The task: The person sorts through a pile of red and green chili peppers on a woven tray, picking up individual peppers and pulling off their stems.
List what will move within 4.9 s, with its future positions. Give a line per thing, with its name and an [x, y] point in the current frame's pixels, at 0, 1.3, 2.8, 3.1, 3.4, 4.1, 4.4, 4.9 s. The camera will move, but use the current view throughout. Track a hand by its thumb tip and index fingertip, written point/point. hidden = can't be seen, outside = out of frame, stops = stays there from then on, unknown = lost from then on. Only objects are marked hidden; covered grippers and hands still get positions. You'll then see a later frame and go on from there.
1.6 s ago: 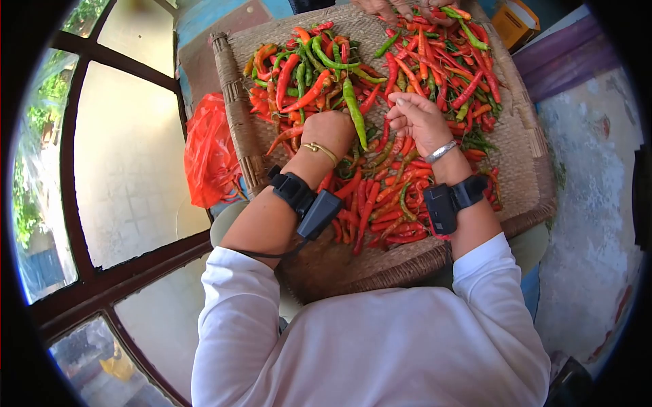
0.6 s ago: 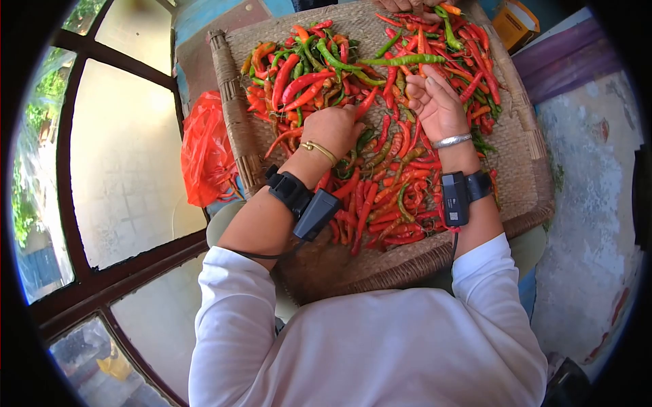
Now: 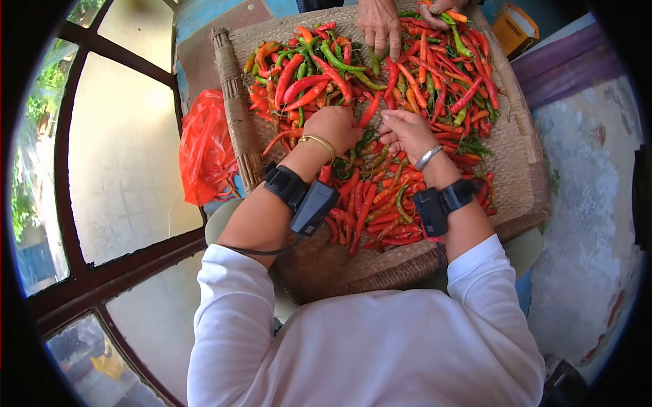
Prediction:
small yellow-orange chili: hidden hidden hidden [393, 101] [406, 80] hidden hidden hidden
long curved red chili: [334, 75] [334, 75] [334, 75] [334, 75] [334, 75] [377, 103] [396, 72] hidden
orange-red chili: hidden hidden hidden hidden hidden hidden [369, 109] [350, 111]
left hand: [355, 132]/[346, 128] [372, 139]/[365, 138] [340, 154]/[343, 139] [352, 167]/[353, 149] [353, 162]/[353, 148] [362, 145]/[372, 122] [366, 133]/[366, 115] [347, 84]/[348, 86]
right hand: [385, 116]/[380, 116] [383, 123]/[379, 119] [355, 163]/[360, 150] [387, 128]/[396, 129] [421, 78]/[413, 82] [392, 113]/[394, 105] [413, 90]/[405, 91] [348, 135]/[347, 140]

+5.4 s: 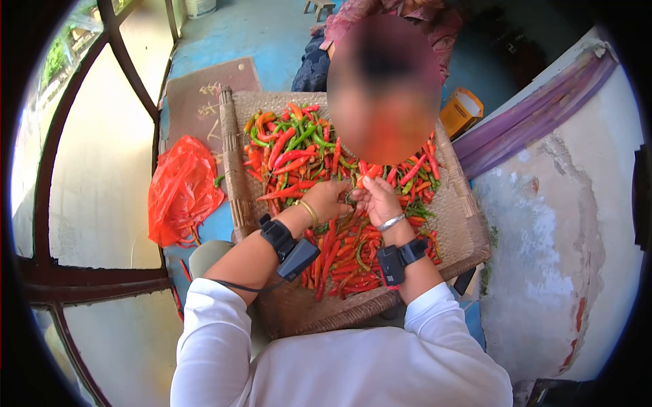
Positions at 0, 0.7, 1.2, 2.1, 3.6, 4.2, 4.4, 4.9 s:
orange-red chili: [371, 175] [401, 163] hidden hidden hidden hidden hidden hidden
glossy red chili: hidden hidden hidden hidden hidden [374, 216] [354, 210] [358, 152]
left hand: [349, 210]/[348, 194] [335, 188]/[329, 190] [337, 177]/[337, 176] [327, 215]/[325, 203] [387, 189]/[381, 184] [394, 237]/[392, 237] [364, 233]/[362, 234] [365, 154]/[363, 158]
right hand: [367, 177]/[361, 180] [387, 169]/[383, 174] [334, 195]/[328, 198] [377, 215]/[369, 213] [419, 206]/[411, 203] [409, 205]/[405, 194] [418, 204]/[409, 200] [406, 212]/[397, 213]

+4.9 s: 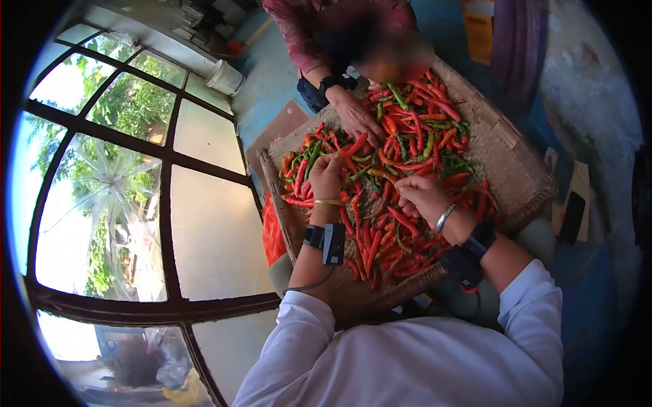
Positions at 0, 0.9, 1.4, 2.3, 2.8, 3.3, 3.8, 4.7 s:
glossy red chili: [356, 146] [384, 147] [384, 147] hidden hidden hidden hidden hidden
green chili: hidden hidden hidden [323, 173] [358, 140] hidden hidden hidden
curved green chili: hidden hidden [334, 154] [334, 154] [334, 154] [330, 154] [326, 164] [356, 115]
left hand: [336, 154]/[338, 158] [344, 148]/[345, 142] [323, 174]/[316, 167] [340, 194]/[338, 186] [314, 195]/[307, 193] [321, 200]/[314, 196] [302, 180]/[300, 171] [300, 189]/[303, 188]
right hand: [400, 186]/[396, 190] [391, 204]/[387, 205] [401, 194]/[399, 190] [342, 166]/[340, 173] [357, 133]/[358, 129] [328, 164]/[329, 154] [313, 170]/[317, 170] [362, 115]/[360, 123]

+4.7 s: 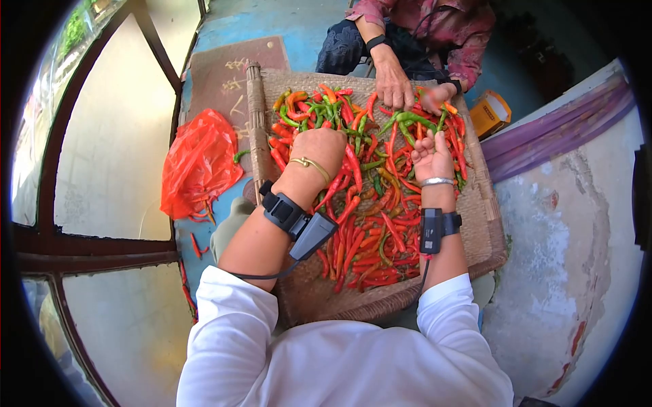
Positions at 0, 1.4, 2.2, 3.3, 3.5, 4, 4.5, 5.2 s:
small green chili: hidden [368, 166] [417, 135] hidden hidden hidden hidden hidden
left hand: [332, 148]/[332, 147] [332, 162]/[328, 163] [332, 161]/[330, 162] [335, 155]/[331, 154] [344, 146]/[338, 146] [331, 156]/[326, 156] [347, 179]/[345, 173] [357, 218]/[350, 203]
right hand: [441, 132]/[428, 132] [380, 154]/[391, 132] [421, 141]/[410, 139] [358, 140]/[364, 145] [363, 143]/[367, 148] [342, 166]/[348, 162] [358, 180]/[357, 177] [425, 179]/[414, 173]

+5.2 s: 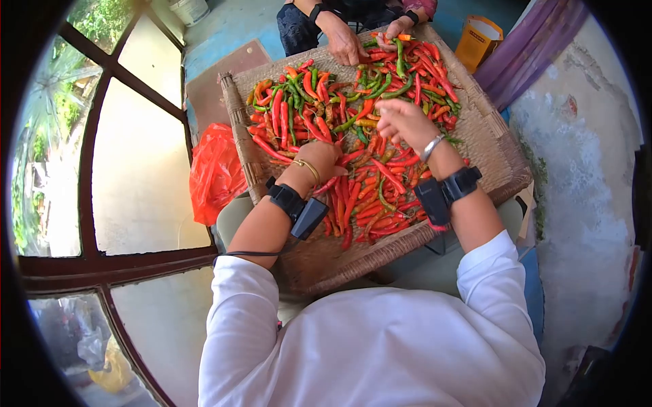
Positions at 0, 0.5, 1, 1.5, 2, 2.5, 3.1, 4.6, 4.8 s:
tapered red chili: [350, 158] [397, 173] [395, 164] [381, 65] [376, 81] hidden hidden hidden hidden
bright red chili: hidden hidden hidden hidden [390, 155] [371, 120] hidden hidden hidden
left hand: [343, 171]/[334, 159] [372, 173]/[373, 165] [388, 175]/[377, 167] [366, 60]/[366, 66] [398, 161]/[404, 158] [373, 128]/[376, 134] [353, 173]/[339, 166] [394, 175]/[386, 170] [393, 177]/[388, 169]
right hand: [383, 108]/[377, 108] [411, 181]/[416, 179] [432, 151]/[424, 155] [433, 152]/[424, 155] [408, 177]/[409, 167] [416, 169]/[417, 168] [412, 171]/[414, 169] [438, 147]/[428, 147] [439, 147]/[429, 147]

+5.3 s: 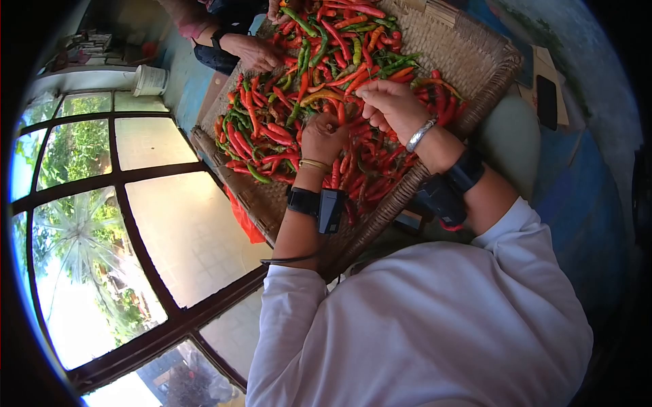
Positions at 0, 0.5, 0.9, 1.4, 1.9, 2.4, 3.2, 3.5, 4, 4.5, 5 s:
thin red chili: [349, 124] [274, 66] hidden hidden hidden hidden hidden hidden hidden hidden hidden
orange chili: hidden hidden hidden hidden [273, 109] [268, 53] hidden hidden hidden hidden hidden
small red chili: hidden hidden hidden hidden hidden hidden [263, 130] [264, 87] hidden hidden hidden
left hand: [346, 129]/[337, 126] [269, 74]/[271, 71] [350, 131]/[346, 125] [265, 124]/[252, 122] [273, 128]/[269, 132] [247, 94]/[252, 90] [263, 138]/[274, 145] [259, 100]/[264, 91] [285, 133]/[270, 136] [268, 135]/[274, 141] [269, 126]/[268, 120]
right hand: [362, 91]/[356, 96] [362, 90]/[355, 95] [362, 91]/[361, 100] [360, 92]/[354, 97] [358, 94]/[357, 103] [359, 97]/[354, 102] [356, 100]/[351, 105] [356, 100]/[351, 105] [354, 103]/[352, 109] stops

